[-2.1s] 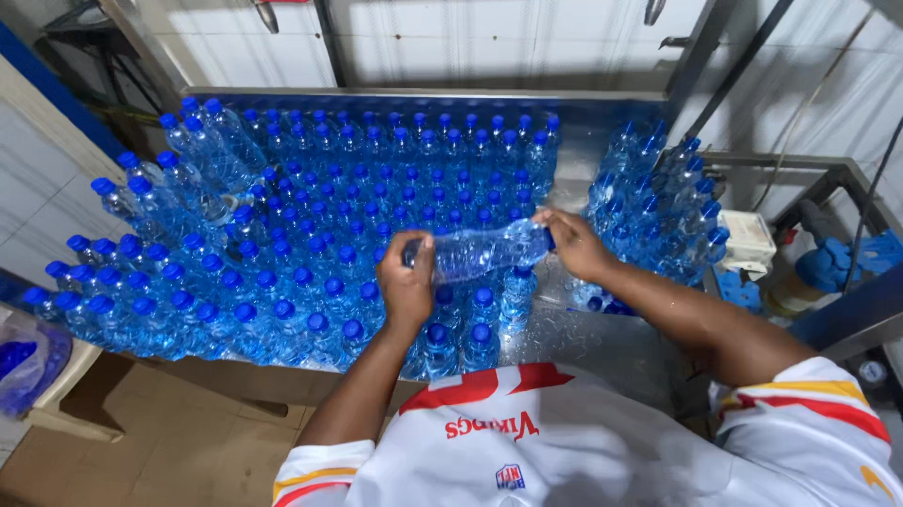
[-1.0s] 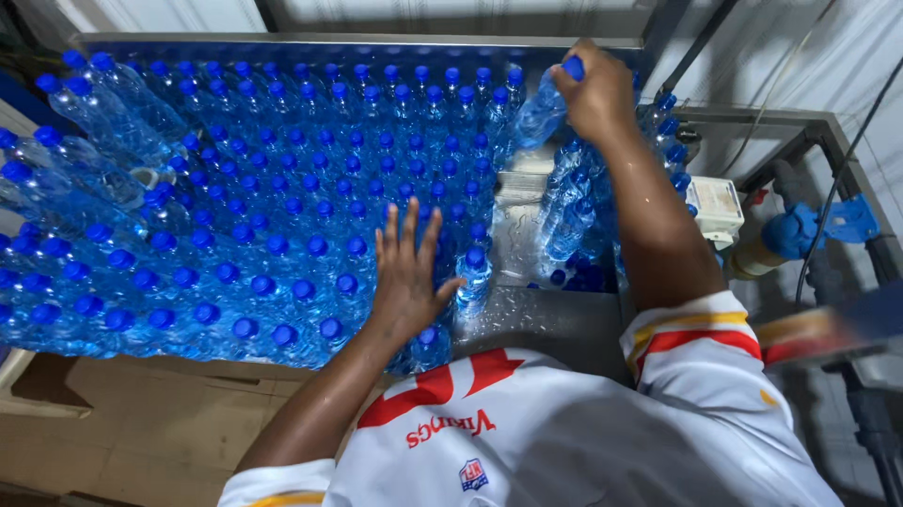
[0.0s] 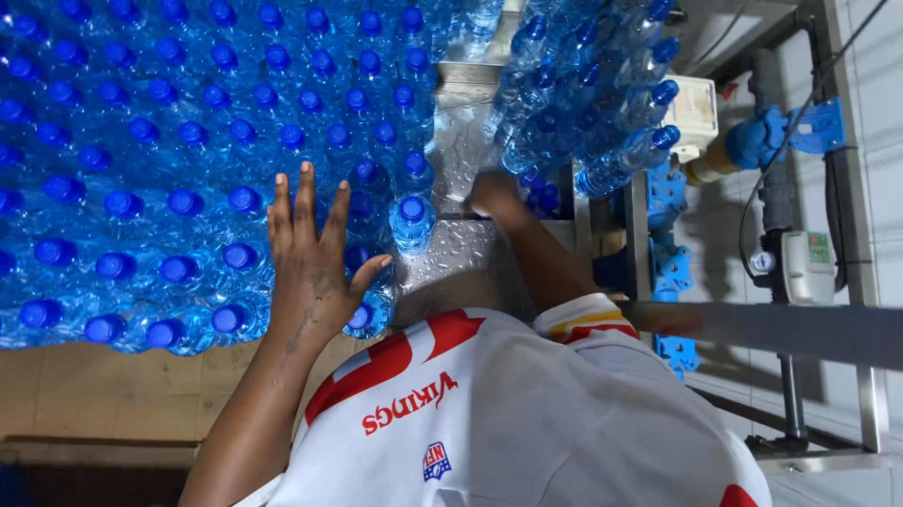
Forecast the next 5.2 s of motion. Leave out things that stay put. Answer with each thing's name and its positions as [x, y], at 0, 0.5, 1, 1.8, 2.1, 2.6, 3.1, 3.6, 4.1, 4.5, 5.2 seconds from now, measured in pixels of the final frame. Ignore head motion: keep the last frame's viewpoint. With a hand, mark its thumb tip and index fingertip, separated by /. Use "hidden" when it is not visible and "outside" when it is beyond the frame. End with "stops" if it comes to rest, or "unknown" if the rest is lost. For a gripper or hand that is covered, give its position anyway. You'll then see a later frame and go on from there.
clear water bottle with blue cap: hidden [515, 129] [521, 162] [429, 209] [427, 235] [392, 219] [447, 237] [484, 27] [475, 14] stops
left hand: [390, 254]/[347, 182] [395, 262]/[356, 183] [378, 280]/[335, 202] [328, 195]/[334, 157] [314, 189]/[332, 200] [281, 198]/[300, 194] [377, 335]/[415, 329] [376, 248]/[343, 190] [322, 240]/[302, 208] [346, 236]/[331, 212] [309, 271]/[292, 246]
right hand: [468, 205]/[478, 202] [543, 106]/[545, 109] [522, 130]/[539, 118] [575, 172]/[555, 123] [535, 193]/[526, 158] [521, 166]/[490, 155] [486, 118]/[478, 142] outside [470, 51]/[482, 36] [501, 187]/[502, 183] [527, 67]/[535, 49]

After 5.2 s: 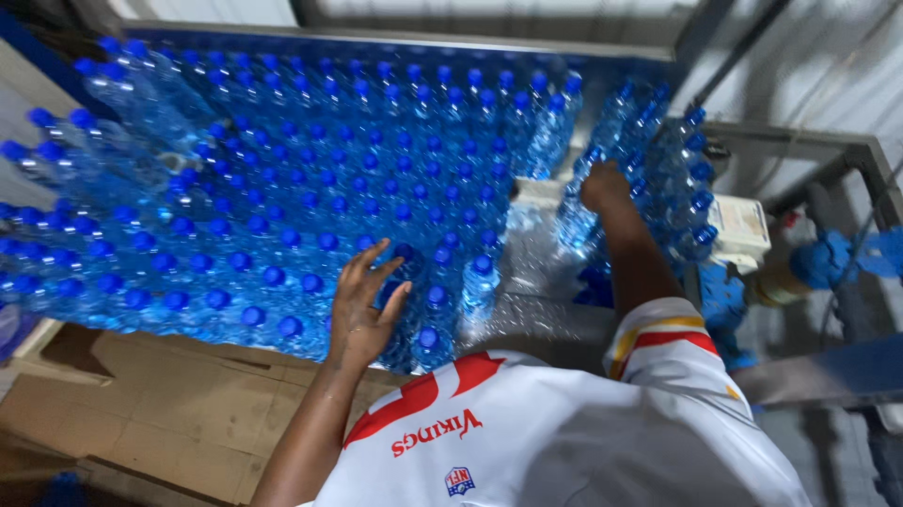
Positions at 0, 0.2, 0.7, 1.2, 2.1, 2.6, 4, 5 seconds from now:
clear water bottle with blue cap: [578, 215] [579, 225] [488, 260] [447, 287] [455, 287] [453, 304] [524, 188] [529, 184]
left hand: [410, 282]/[404, 259] [410, 287]/[403, 263] [417, 217]/[446, 207] [438, 245]/[433, 228] [415, 233]/[426, 226] [410, 234]/[423, 248] [474, 303]/[458, 256] [475, 314]/[464, 261]
right hand: [590, 180]/[597, 169] [587, 191]/[597, 181] [603, 188]/[593, 176] [562, 228]/[547, 209] [569, 246]/[556, 234] [551, 321]/[537, 285] [524, 169]/[541, 144] [613, 224]/[635, 223]

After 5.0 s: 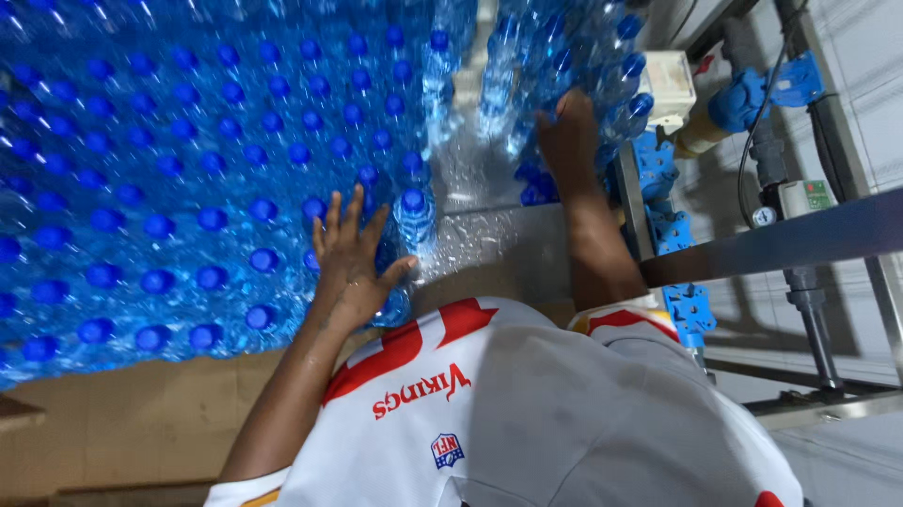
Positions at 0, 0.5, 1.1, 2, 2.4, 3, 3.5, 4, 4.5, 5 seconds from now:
clear water bottle with blue cap: hidden [553, 150] [427, 264] [404, 263] [391, 270] [426, 250] [495, 113] [437, 116] [440, 107] [440, 107]
left hand: [415, 262]/[386, 205] [401, 274]/[373, 217] [296, 137]/[347, 133] [319, 216]/[313, 208] [325, 199]/[323, 205] [414, 220]/[390, 200] [409, 208]/[368, 129] [385, 226]/[348, 177] [398, 229]/[359, 180] [387, 225]/[347, 181]
right hand: [537, 114]/[560, 109] [551, 102]/[562, 94] [526, 149]/[497, 112] [482, 119]/[471, 131] [485, 168]/[457, 163] [499, 140]/[489, 142] [555, 71]/[552, 55] [430, 88]/[444, 72] [506, 161]/[506, 156] [548, 54]/[565, 20]

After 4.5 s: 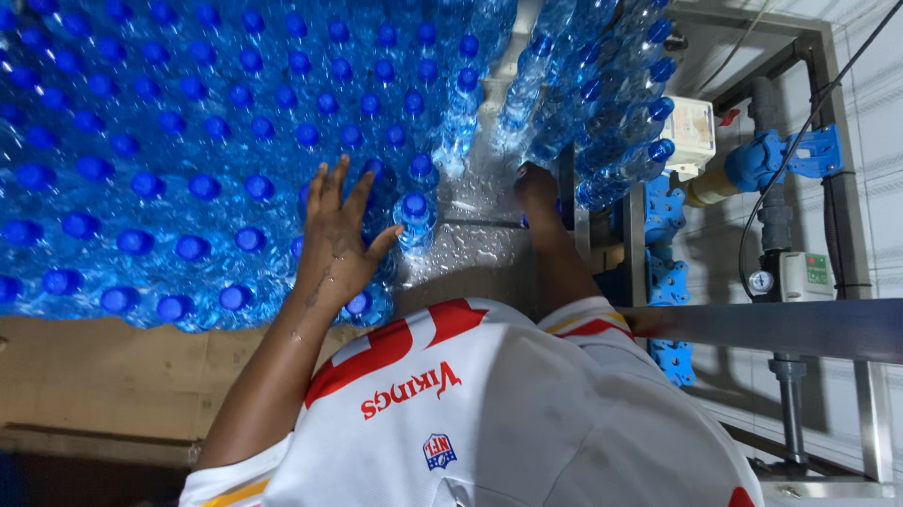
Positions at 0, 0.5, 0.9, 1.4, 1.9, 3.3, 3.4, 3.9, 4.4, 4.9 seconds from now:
clear water bottle with blue cap: hidden [559, 120] [565, 121] [439, 207] [419, 241] [505, 183] [475, 177] [452, 138] stops
left hand: [399, 231]/[369, 175] [390, 226]/[356, 174] [375, 234]/[344, 181] [337, 168]/[350, 145] [323, 173]/[343, 188] [421, 249]/[398, 163] [408, 252]/[380, 170] [380, 240]/[342, 173] [406, 233]/[372, 165] [372, 232]/[328, 176]
right hand: [519, 176]/[520, 171] [581, 78]/[604, 47] [575, 91]/[588, 76] [554, 178]/[528, 153] [501, 230]/[518, 213] [487, 129]/[499, 120] [462, 132]/[470, 119] [515, 186]/[520, 194] [527, 95]/[535, 97] [529, 42]/[539, 27]

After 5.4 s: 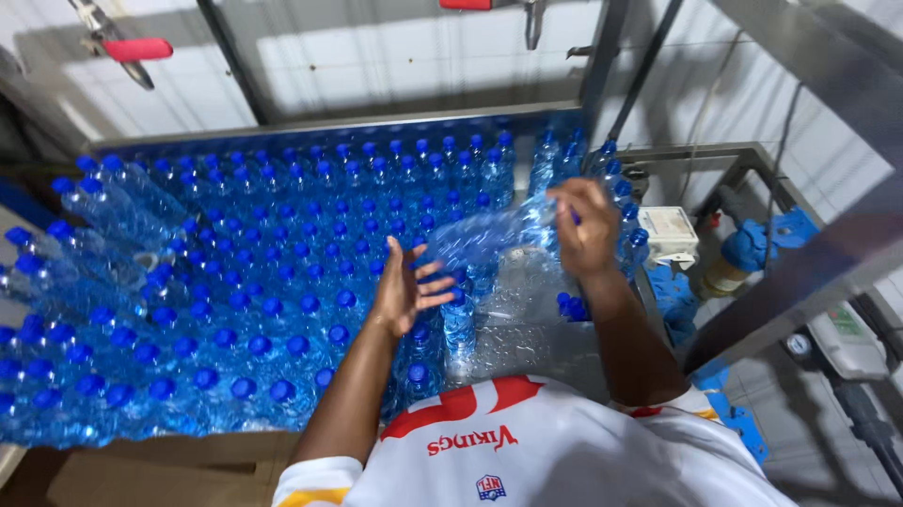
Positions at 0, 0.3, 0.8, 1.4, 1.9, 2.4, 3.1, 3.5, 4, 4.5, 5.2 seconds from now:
clear water bottle with blue cap: [494, 235] [470, 268] [447, 286] [441, 307] [517, 290] [488, 287] [485, 283] [485, 283] [485, 283] hidden hidden
clear water bottle with blue cap: hidden hidden hidden hidden hidden hidden hidden [559, 225] [547, 232] [489, 285] [451, 289]
left hand: [390, 238]/[425, 249] [432, 271]/[424, 252] [392, 273]/[396, 273] [394, 269]/[406, 282] [492, 345]/[508, 311] [455, 347]/[445, 292] [454, 334]/[440, 290] [447, 330]/[433, 290] [439, 311]/[422, 271] [438, 283]/[436, 275] [380, 280]/[388, 283]
right hand: [557, 203]/[542, 197] [538, 232]/[520, 229] [516, 248]/[509, 241] [510, 308]/[502, 289] [542, 250]/[545, 267] [478, 271]/[485, 261] [545, 246]/[552, 230] [566, 184]/[568, 173] [561, 202]/[561, 198] [555, 243]/[534, 234] [521, 275]/[520, 245]

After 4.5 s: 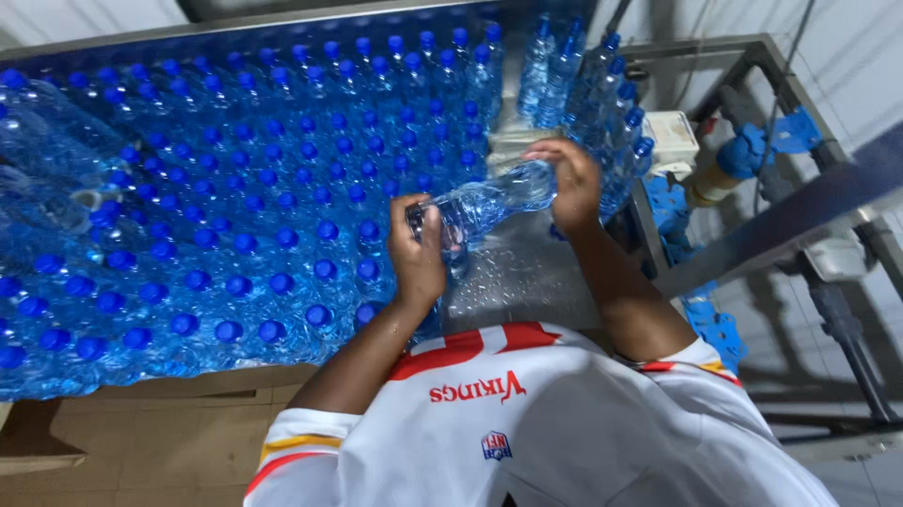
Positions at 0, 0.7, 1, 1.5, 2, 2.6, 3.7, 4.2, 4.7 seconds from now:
clear water bottle with blue cap: [487, 204] [443, 208] [462, 218] [469, 209] [497, 210] [479, 283] [449, 278] stops
left hand: [430, 204]/[425, 195] [362, 204]/[371, 207] [387, 213]/[393, 209] [384, 205]/[394, 205] [435, 229]/[438, 218] [439, 288]/[437, 232] [439, 261]/[429, 217] [418, 244]/[401, 205] [423, 250]/[404, 211]
right hand: [561, 153]/[537, 144] [520, 191]/[519, 157] [529, 193]/[526, 184] [543, 172]/[524, 175] [564, 191]/[546, 176] [463, 270]/[469, 254] [533, 199]/[537, 198] unknown

